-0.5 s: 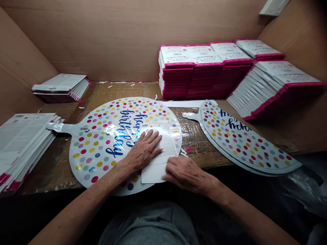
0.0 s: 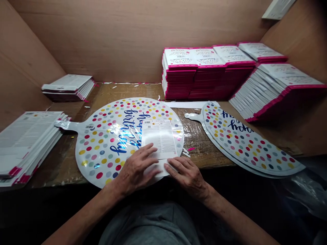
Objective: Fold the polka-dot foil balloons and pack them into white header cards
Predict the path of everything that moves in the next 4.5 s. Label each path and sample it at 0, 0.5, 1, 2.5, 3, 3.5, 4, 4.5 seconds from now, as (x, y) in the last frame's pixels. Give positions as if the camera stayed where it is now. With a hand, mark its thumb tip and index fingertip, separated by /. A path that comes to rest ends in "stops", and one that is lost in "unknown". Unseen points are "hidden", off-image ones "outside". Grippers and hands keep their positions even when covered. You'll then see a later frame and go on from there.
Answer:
white header card: (159, 145) (161, 142) (163, 141) (72, 84) stops
polka-dot foil balloon: (129, 140) (129, 140) (129, 140) (126, 137) (131, 141) (119, 143) (138, 141) (141, 136)
left hand: (159, 169)/(160, 161) (155, 156)/(152, 159) (154, 153)/(149, 149) (80, 148)/(77, 158) (68, 142)/(74, 149) (86, 138)/(86, 136) (124, 139)/(126, 142) (124, 95)/(127, 94)
right hand: (171, 172)/(165, 167) (165, 162)/(166, 157) (170, 162)/(165, 157) (77, 135)/(87, 138) (82, 131)/(87, 134) (115, 123)/(117, 128) (157, 121)/(162, 127) (153, 115)/(157, 124)

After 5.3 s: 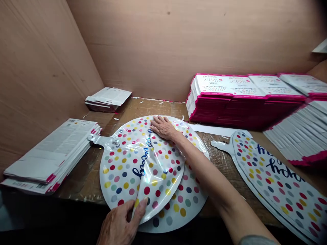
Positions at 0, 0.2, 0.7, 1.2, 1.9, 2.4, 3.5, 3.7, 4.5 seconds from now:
polka-dot foil balloon: (166, 169) (167, 169) (167, 171) (175, 167) (173, 166) (178, 137) (176, 138) (187, 147) (160, 156)
left hand: (145, 200)/(134, 222) (151, 207)/(145, 225) (151, 207)/(145, 232) (163, 199)/(155, 234) (152, 164)/(163, 161) (156, 142)/(149, 148) (162, 142)/(154, 130) (163, 147)/(157, 145) (138, 181)/(146, 171)
right hand: (152, 127)/(150, 121) (155, 126)/(154, 121) (153, 124)/(152, 119) outside/(177, 225) (190, 197)/(180, 191) (190, 125)/(191, 131) (186, 155)/(185, 154) (182, 169)/(182, 166) (173, 173)/(166, 170)

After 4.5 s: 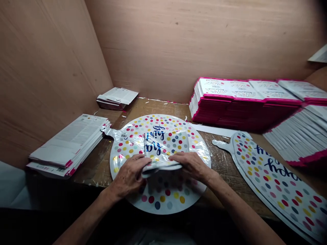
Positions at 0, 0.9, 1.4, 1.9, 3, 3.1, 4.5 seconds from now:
polka-dot foil balloon: (165, 150) (158, 159) (161, 144) (160, 148) (171, 175) (171, 174) (155, 170)
white header card: (71, 138) (71, 138) (71, 138) (71, 138) (75, 135) (75, 137) (142, 133)
left hand: (144, 170)/(152, 162) (140, 154)/(156, 151) (150, 144)/(147, 143) (148, 144)/(144, 141) (90, 139)/(87, 146) (100, 139)/(97, 145) (140, 152)/(141, 156)
right hand: (176, 165)/(170, 163) (163, 176)/(153, 171) (170, 139)/(172, 144) (156, 138)/(159, 136) (170, 157)/(174, 163) (171, 157)/(175, 163) (156, 151)/(161, 152)

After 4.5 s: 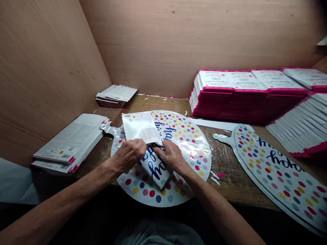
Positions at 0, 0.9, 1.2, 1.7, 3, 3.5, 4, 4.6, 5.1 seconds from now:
polka-dot foil balloon: (156, 165) (164, 174) (157, 169) hidden hidden hidden hidden hidden hidden
white header card: (142, 129) (156, 132) (154, 133) (156, 140) (187, 168) (182, 164) (182, 160) (182, 155) (146, 133)
left hand: (139, 148)/(141, 152) (129, 145)/(159, 140) (140, 142)/(167, 142) (144, 142)/(162, 143) (187, 163)/(188, 152) (181, 208)/(180, 191) (182, 181)/(179, 185) (180, 167)/(173, 164) (144, 147)/(143, 148)
right hand: (156, 146)/(161, 148) (169, 179)/(158, 169) (157, 171)/(151, 158) unknown

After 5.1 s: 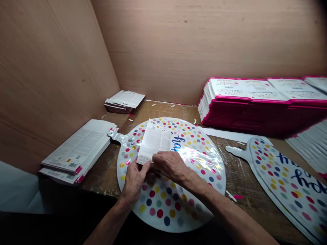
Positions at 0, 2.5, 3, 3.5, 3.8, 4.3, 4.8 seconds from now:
white header card: (155, 143) (125, 101) (121, 99) stops
polka-dot foil balloon: (171, 169) (171, 169) (171, 169) (169, 169) (169, 168) (170, 167) (179, 168)
left hand: (153, 159)/(152, 160) (135, 103)/(122, 98) (120, 120)/(113, 114) (103, 144)/(92, 139) (106, 139)/(107, 136) (125, 147)/(126, 140) (175, 173)/(173, 153)

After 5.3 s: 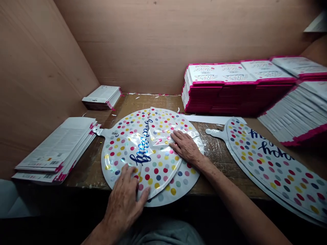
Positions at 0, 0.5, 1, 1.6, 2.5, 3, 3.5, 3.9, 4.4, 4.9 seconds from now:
polka-dot foil balloon: (162, 155) (164, 149) (165, 129) (169, 128) (178, 136) (168, 152) (159, 141) (154, 138) (149, 143) (146, 161)
left hand: (147, 185)/(140, 188) (149, 152)/(147, 170) unknown
right hand: (171, 144)/(170, 136) (187, 172)/(185, 152) (180, 129)/(180, 134) (193, 128)/(193, 133) (182, 154)/(180, 153) (170, 182)/(162, 155) (161, 139)/(166, 144) (142, 153)/(139, 146) (143, 155)/(138, 150) (147, 169)/(137, 165)

